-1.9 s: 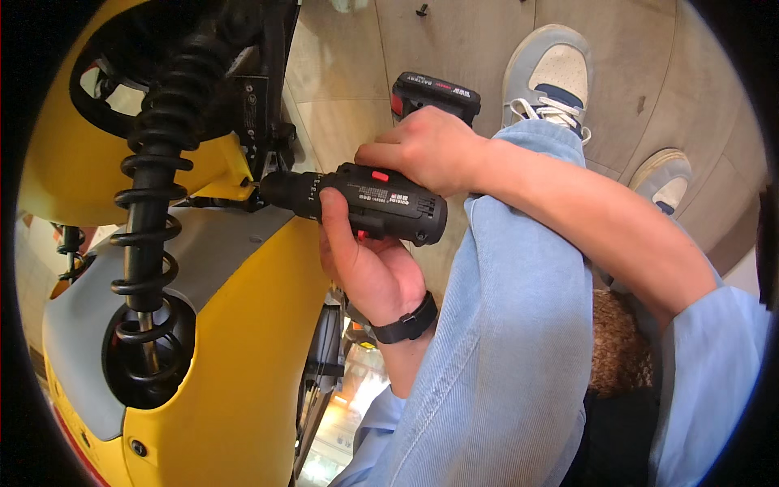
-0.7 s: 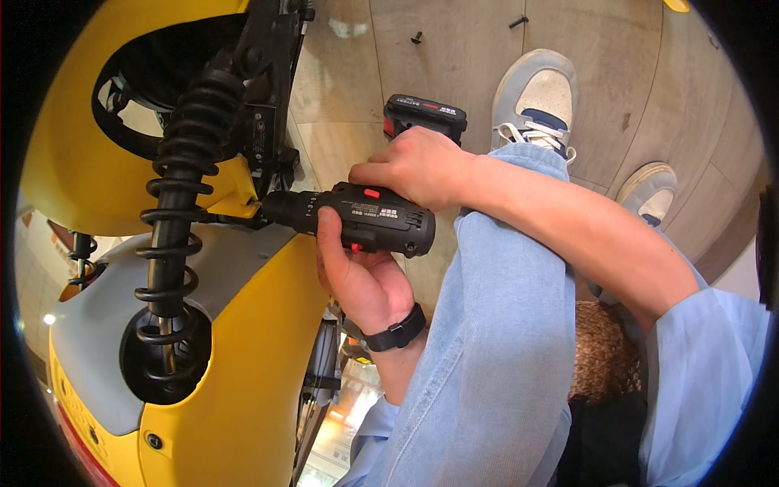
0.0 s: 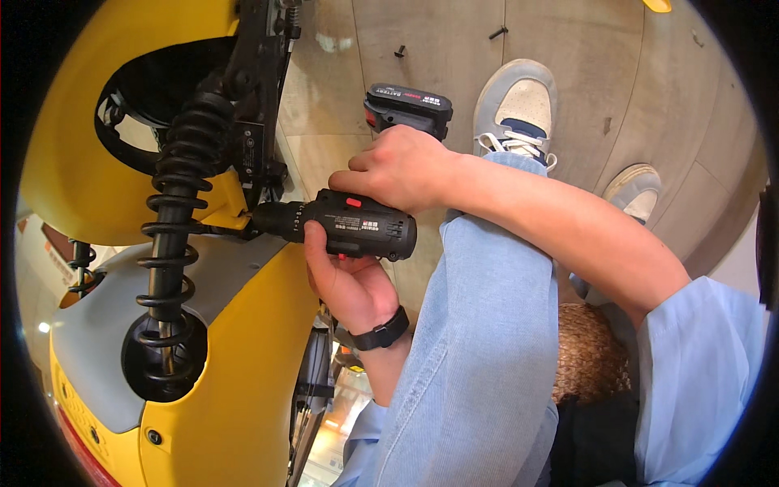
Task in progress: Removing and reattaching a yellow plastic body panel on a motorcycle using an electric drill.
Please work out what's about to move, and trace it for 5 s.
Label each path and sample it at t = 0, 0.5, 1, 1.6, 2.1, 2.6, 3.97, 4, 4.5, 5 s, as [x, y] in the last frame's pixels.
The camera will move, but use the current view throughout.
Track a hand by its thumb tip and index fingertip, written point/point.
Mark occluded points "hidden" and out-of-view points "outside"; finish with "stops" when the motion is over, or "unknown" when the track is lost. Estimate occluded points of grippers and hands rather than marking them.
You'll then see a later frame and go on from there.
black cordless drill: [355, 217] [359, 198] [657, 178] [720, 166] [699, 127] [714, 127] stops
long yellow plastic panel: [657, 5] [657, 5] [657, 5] [657, 5] [657, 5] [657, 5] outside outside outside [562, 10]
short black screw: [399, 51] [399, 51] [399, 51] [443, 78] [483, 109] [550, 103] hidden hidden hidden [450, 88]
left hand: [300, 230]/[317, 205] [294, 225]/[312, 192] [422, 122]/[410, 112] [413, 58]/[405, 47] [461, 95]/[467, 92] [559, 106]/[551, 107] [299, 154]/[348, 113] [297, 152]/[341, 114] [383, 134]/[373, 110] [461, 119]/[446, 101]
right hand: [373, 196]/[345, 185] [357, 172]/[328, 162] [659, 157]/[644, 123] [705, 186]/[725, 154] [687, 153]/[712, 125] unknown

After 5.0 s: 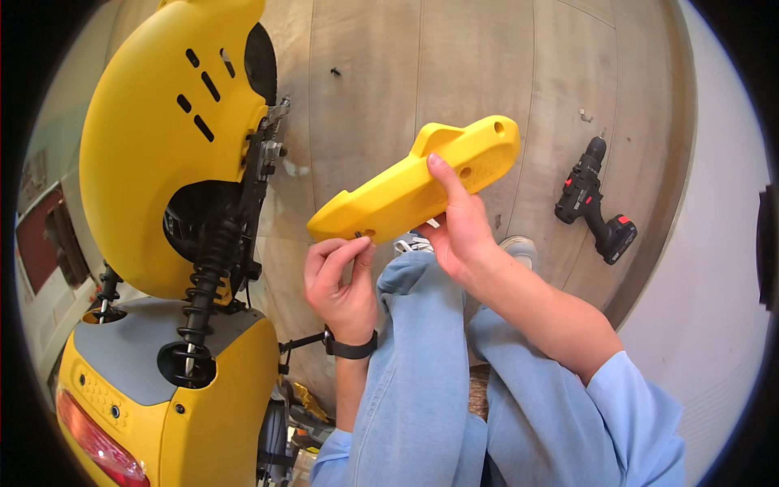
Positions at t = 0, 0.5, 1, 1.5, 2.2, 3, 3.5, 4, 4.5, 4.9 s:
long yellow plastic panel: [417, 183] [457, 185] [460, 186] [470, 190] [477, 190] [462, 198] [431, 198] [402, 190] [394, 183] [361, 199]
short black screw: [359, 235] [389, 239] [391, 234] [416, 244] [436, 268] [448, 275] [445, 259] [441, 240] [441, 241] [397, 261]
left hand: [372, 247]/[361, 238] [392, 248]/[379, 245] [389, 243]/[356, 232] [410, 249]/[376, 212] [435, 274]/[431, 246] [441, 280]/[447, 249] [428, 261]/[432, 237] [417, 246]/[424, 228] [423, 249]/[426, 232] [374, 270]/[380, 242]
right hand: [437, 155]/[431, 162] [458, 164]/[459, 162] [459, 166]/[467, 159] [468, 168]/[478, 158] [455, 184]/[476, 168] [432, 185]/[477, 169] [440, 252]/[448, 229] [457, 252]/[449, 235] [453, 253]/[452, 241] [443, 211]/[444, 198]

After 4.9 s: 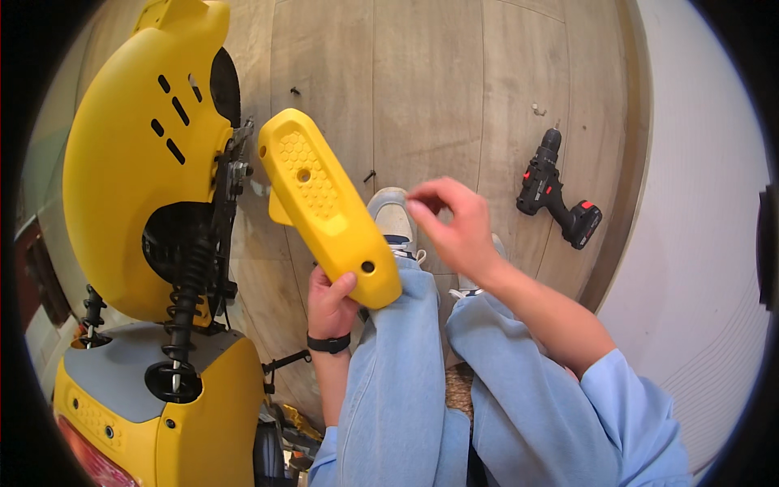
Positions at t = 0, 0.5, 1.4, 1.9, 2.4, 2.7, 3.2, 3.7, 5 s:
long yellow plastic panel: [326, 207] [319, 233] [383, 248] [393, 254] [387, 257] [359, 258] [329, 240] [376, 213] [388, 201]
short black screw: [368, 267] [335, 317] hidden hidden hidden [344, 343] [344, 326] [384, 307] [393, 304]
long black screw: [369, 175] [362, 156] [389, 181] [401, 193] [365, 196] [352, 198] [300, 176] [360, 136] [360, 122]
short black screw: [295, 91] [295, 91] [295, 91] [295, 91] [295, 91] [295, 91] [325, 126] [383, 194] [392, 188]
left hand: [347, 278]/[350, 251] [324, 315]/[326, 287] [351, 334]/[357, 320] [353, 336]/[362, 323] [350, 340]/[357, 325] [338, 342]/[342, 324] [334, 323]/[337, 303] [374, 306]/[376, 286] [385, 301]/[391, 281]
right hand: [408, 215]/[407, 202] [374, 164]/[370, 157] [403, 185]/[400, 169] [413, 206]/[417, 188] [384, 199]/[372, 175] [304, 106]/[294, 92] [358, 191]/[352, 178] [397, 204]/[397, 195] [417, 175]/[445, 133]

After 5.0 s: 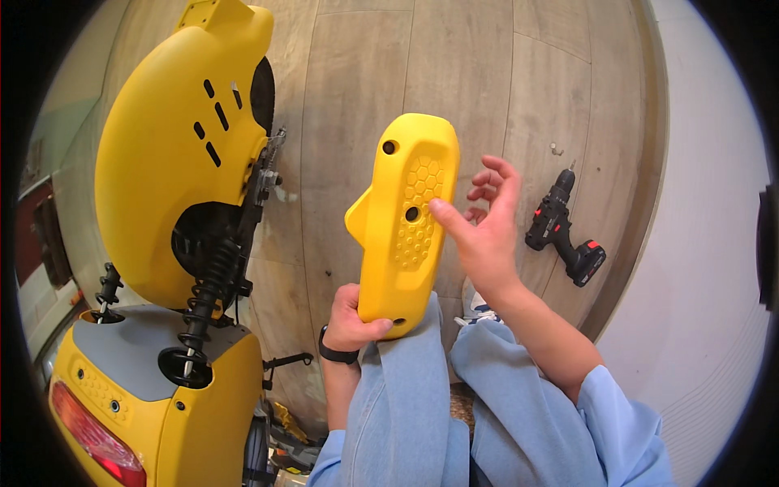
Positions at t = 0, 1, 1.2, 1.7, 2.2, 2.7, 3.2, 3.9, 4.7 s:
long yellow plastic panel: [405, 225] [351, 225] [345, 227] [332, 237] [283, 230] [280, 231] [276, 226] [272, 219] [267, 219]
short black screw: [399, 321] [354, 309] hidden hidden hidden hidden hidden hidden hidden
long black screw: [388, 147] [343, 155] [340, 163] [323, 170] [272, 165] [274, 173] [271, 169] hidden hidden
short black screw: [411, 214] [357, 214] hidden hidden hidden hidden hidden hidden hidden
left hand: [392, 319]/[400, 300] [354, 310]/[336, 292] [348, 310]/[329, 293] [330, 313]/[313, 304] [284, 306]/[264, 292] [275, 301]/[256, 292] [268, 296]/[250, 286] [260, 289]/[242, 287] [255, 288]/[242, 292]
right hand: [436, 207]/[466, 170] [367, 208]/[379, 141] [369, 218]/[355, 147] [355, 216]/[339, 170] [301, 206]/[288, 170] [298, 211]/[288, 178] [295, 206]/[287, 175] [291, 200]/[287, 172] [289, 199]/[286, 174]

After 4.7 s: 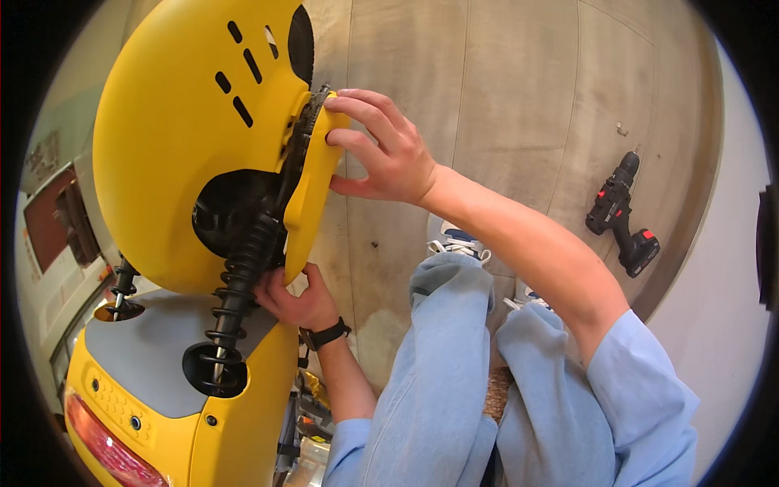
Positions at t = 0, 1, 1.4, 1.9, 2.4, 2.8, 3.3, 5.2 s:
black cordless drill: [615, 209] [615, 209] [615, 209] [615, 209] [615, 210] [539, 232] [481, 190] [460, 179]
long black screw: hidden [322, 136] [315, 135] [316, 133] [319, 135] [305, 142] [310, 137] [317, 133]
right hand: [338, 166]/[337, 137] [335, 169]/[335, 137] [335, 173]/[331, 140] [553, 203]/[561, 181] [613, 231]/[635, 207] [523, 247]/[520, 228] [464, 232]/[439, 208] [453, 223]/[433, 213]

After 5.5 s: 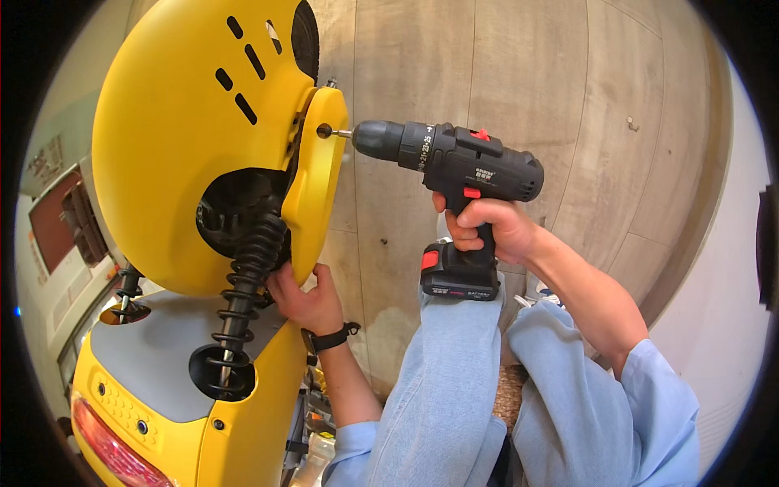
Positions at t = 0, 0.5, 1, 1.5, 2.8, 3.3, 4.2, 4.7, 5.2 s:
black cordless drill: [469, 174] [466, 172] [465, 172] [463, 168] [476, 172] [555, 166] [547, 172] [545, 176] [545, 179]
long yellow plastic panel: [313, 186] [312, 184] [314, 185] [309, 186] [338, 179] [343, 180] [334, 183] stops
long black screw: [324, 130] [323, 128] [324, 129] [319, 130] [357, 118] hidden hidden hidden hidden
left hand: [307, 267]/[290, 261] [307, 266]/[290, 261] [308, 266]/[291, 260] [307, 266]/[290, 263] [311, 260]/[289, 270] [324, 262]/[301, 269] [313, 267]/[292, 278] [311, 267]/[290, 273] [309, 264]/[286, 269]
right hand: [462, 219]/[442, 209] [461, 216]/[439, 207] [461, 215]/[438, 208] [457, 211]/[434, 204] [496, 203]/[461, 193] [557, 195]/[536, 177] [551, 203]/[530, 185] [546, 206]/[525, 191] [550, 213]/[526, 193]

